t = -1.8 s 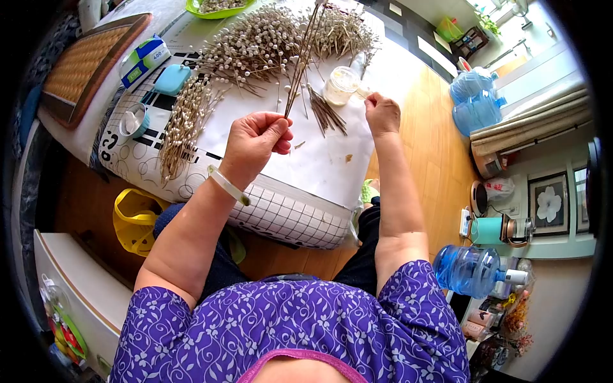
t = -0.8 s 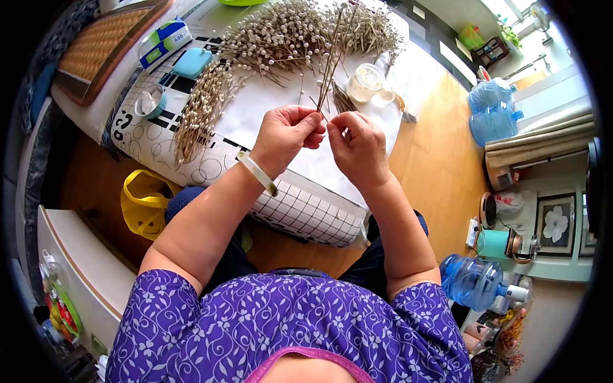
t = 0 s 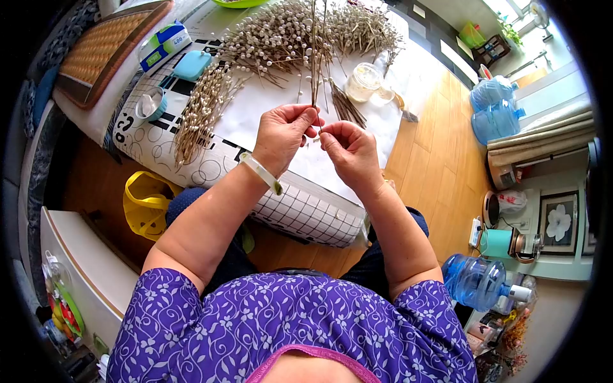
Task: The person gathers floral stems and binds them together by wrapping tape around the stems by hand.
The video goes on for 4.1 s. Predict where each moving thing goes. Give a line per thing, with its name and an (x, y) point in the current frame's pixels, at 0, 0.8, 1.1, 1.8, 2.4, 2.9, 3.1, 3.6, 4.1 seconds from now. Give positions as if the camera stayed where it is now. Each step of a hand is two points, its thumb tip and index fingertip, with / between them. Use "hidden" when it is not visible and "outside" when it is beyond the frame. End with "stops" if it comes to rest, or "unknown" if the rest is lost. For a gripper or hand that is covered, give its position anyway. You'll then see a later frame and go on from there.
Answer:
bunch of pussy willow stems: (315, 67) (312, 70) (313, 71) (345, 94) (369, 94) (363, 89) (361, 91) (359, 95) (355, 99)
left hand: (314, 110)/(319, 112) (320, 112)/(323, 110) (321, 114)/(324, 112) (328, 129)/(334, 131) (332, 134)/(338, 143) (334, 139)/(338, 137) (333, 136)/(334, 136) (329, 133)/(329, 135) (331, 134)/(334, 133)
right hand: (324, 136)/(323, 137) (323, 138)/(326, 137) (326, 138)/(331, 139) (343, 115)/(335, 111) (343, 127)/(341, 130) (344, 122)/(344, 126) (337, 121)/(338, 127) (348, 116)/(332, 123) (350, 140)/(354, 113)

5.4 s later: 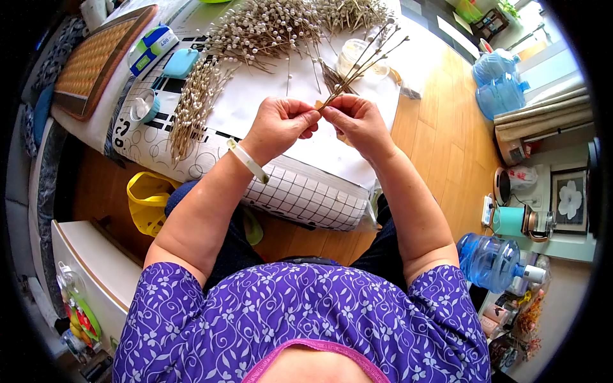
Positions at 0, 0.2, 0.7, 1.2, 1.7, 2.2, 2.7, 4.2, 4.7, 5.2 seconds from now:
strip of tan floral tape: (341, 136) (342, 136) (340, 137) (337, 136) (337, 135) (344, 147) (340, 145) (344, 151) (341, 149) (348, 151)
left hand: (318, 115)/(321, 116) (318, 113)/(321, 115) (317, 112)/(320, 105) (315, 113)/(320, 105) (318, 110)/(317, 102) (319, 116)/(319, 119) (315, 114)/(312, 114) (321, 113)/(321, 117) stops

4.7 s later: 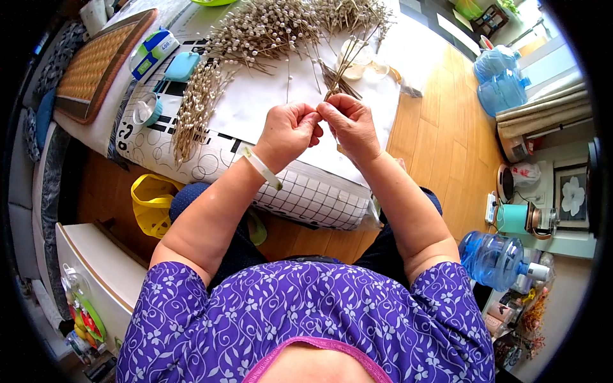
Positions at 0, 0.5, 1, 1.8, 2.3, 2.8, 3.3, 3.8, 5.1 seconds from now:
bunch of pussy willow stems: (343, 67) (341, 68) (344, 65) (336, 68) (316, 75) (315, 79) (310, 74) (311, 70) (315, 73)
strip of tan floral tape: (341, 148) (348, 150) (345, 147) (358, 150) (347, 149) (338, 141) (330, 134) (316, 117) hidden
left hand: (320, 115)/(323, 120) (318, 115)/(320, 118) (319, 112)/(321, 118) (323, 119)/(321, 121) (316, 112)/(317, 112) (316, 108)/(313, 110) (312, 105)/(313, 104) (311, 99)/(311, 98) (314, 108)/(311, 106)
right hand: (321, 106)/(320, 110) (322, 109)/(321, 111) (322, 107)/(319, 108) (324, 108)/(324, 110) (312, 125)/(322, 127) (311, 123)/(314, 123) (314, 127)/(317, 129) (308, 127)/(313, 129) (312, 119)/(314, 120)

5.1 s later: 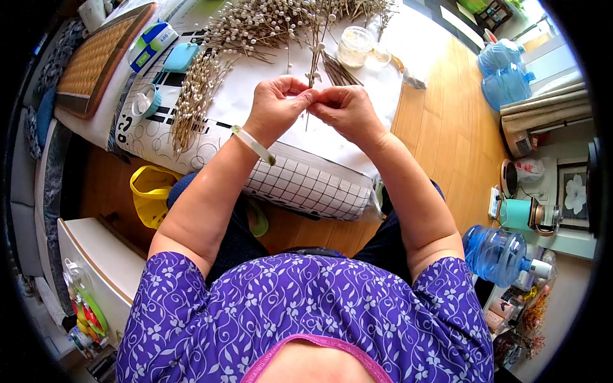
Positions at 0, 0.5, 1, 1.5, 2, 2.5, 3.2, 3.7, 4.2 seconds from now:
bunch of pussy willow stems: (314, 59) (312, 61) (315, 62) (319, 62) (310, 61) (310, 60) (317, 60) (312, 55) (344, 50)
strip of tan floral tape: hidden hidden (350, 140) (346, 139) (347, 139) (346, 141) (342, 136) (339, 132) (336, 131)
left hand: (313, 94)/(311, 93) (315, 94)/(316, 94) (318, 95)/(314, 97) (319, 97)/(322, 97) (321, 93)/(322, 93) (308, 80)/(319, 90) (317, 96)/(319, 97) (305, 86)/(310, 93) (319, 95)/(321, 103)
right hand: (311, 106)/(314, 107) (309, 107)/(314, 110) (310, 110)/(309, 111) (312, 106)/(313, 107) (314, 109)/(314, 108) (310, 114)/(313, 117) (317, 102)/(317, 105) (327, 116)/(326, 118) (323, 82)/(328, 89)

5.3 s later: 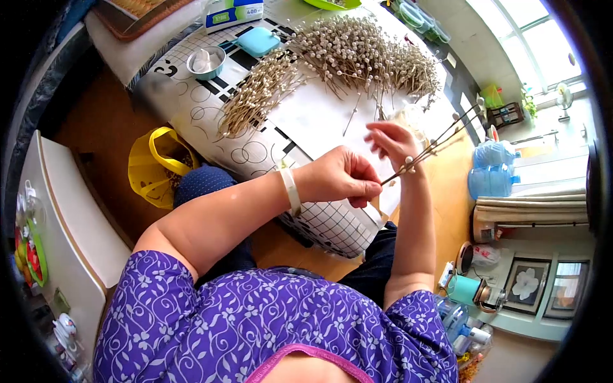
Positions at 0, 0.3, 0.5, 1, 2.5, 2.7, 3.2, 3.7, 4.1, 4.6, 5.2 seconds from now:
bunch of pussy willow stems: (431, 148) (430, 152) (432, 156) (442, 200) (400, 245) (424, 200) (419, 179) (414, 177) (417, 161) (433, 166) (437, 178)
strip of tan floral tape: (375, 206) (371, 216) (369, 220) hidden hidden (366, 234) (351, 218) (356, 221) (357, 220) (349, 224) (340, 229)
single pussy willow stem: (353, 112) (354, 114) (362, 124) (347, 134) (379, 155) (383, 156) (365, 135) (374, 143) (372, 123) (372, 99) (386, 115)
left hand: (379, 190)/(377, 192) (381, 195)/(378, 199) (379, 198)/(376, 203) (381, 232)/(378, 233) (347, 238)/(350, 233) (358, 221)/(360, 217) (354, 198)/(355, 198) (358, 203)/(360, 203) (361, 199)/(360, 198) (350, 199)/(351, 193) (357, 205)/(357, 203)
right hand: (375, 131)/(369, 128) (353, 113)/(356, 116) (361, 139)/(359, 131) (342, 166)/(348, 154) (376, 145)/(378, 152) (383, 144)/(386, 150) (365, 136)/(365, 135) (387, 132)/(374, 140) (374, 123)/(363, 136) (256, 121)/(269, 136) (314, 116)/(315, 123)

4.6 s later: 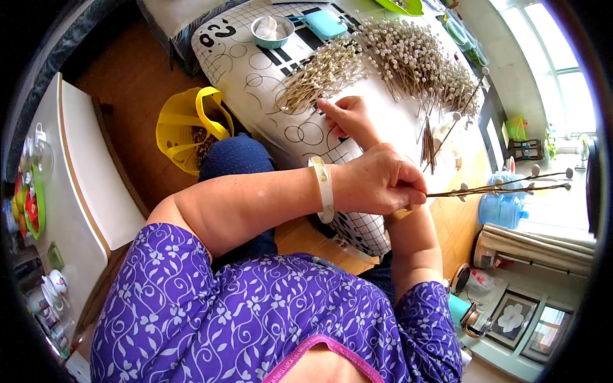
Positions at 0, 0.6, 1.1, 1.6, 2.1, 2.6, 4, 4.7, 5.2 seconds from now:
bunch of pussy willow stems: (493, 189) (490, 199) (483, 219) (475, 225) (476, 212) (469, 208) (471, 216) (472, 252) (482, 242)
strip of tan floral tape: (407, 224) (399, 227) (399, 238) (410, 240) (414, 240) (414, 233) (421, 235) (407, 245) (407, 244)
single pussy willow stem: (457, 117) (461, 133) (469, 153) (464, 172) (454, 175) (455, 156) (462, 158) (471, 186) (474, 171)
single pussy willow stem: hidden hidden (388, 142) (414, 179) (443, 173) (473, 166) (474, 158) (474, 195) (475, 187)
single pussy willow stem: hidden hidden (369, 120) (369, 120) (369, 120) (369, 120) (369, 120) (364, 120) (382, 124)
left hand: (418, 201)/(419, 195) (419, 208)/(420, 206) (418, 223)/(419, 221) (422, 229)/(422, 226) (428, 218)/(428, 219) (424, 208)/(425, 206) (428, 210)/(431, 211) (418, 230)/(423, 228) (424, 224)/(428, 224)
right hand: (321, 102)/(328, 120) (383, 112)/(382, 119) (403, 189)/(403, 191) (418, 198)/(419, 203) (435, 203)/(432, 205) (442, 192)/(442, 191) (437, 191)/(436, 192) (378, 152)/(385, 154) (410, 161)/(410, 158)

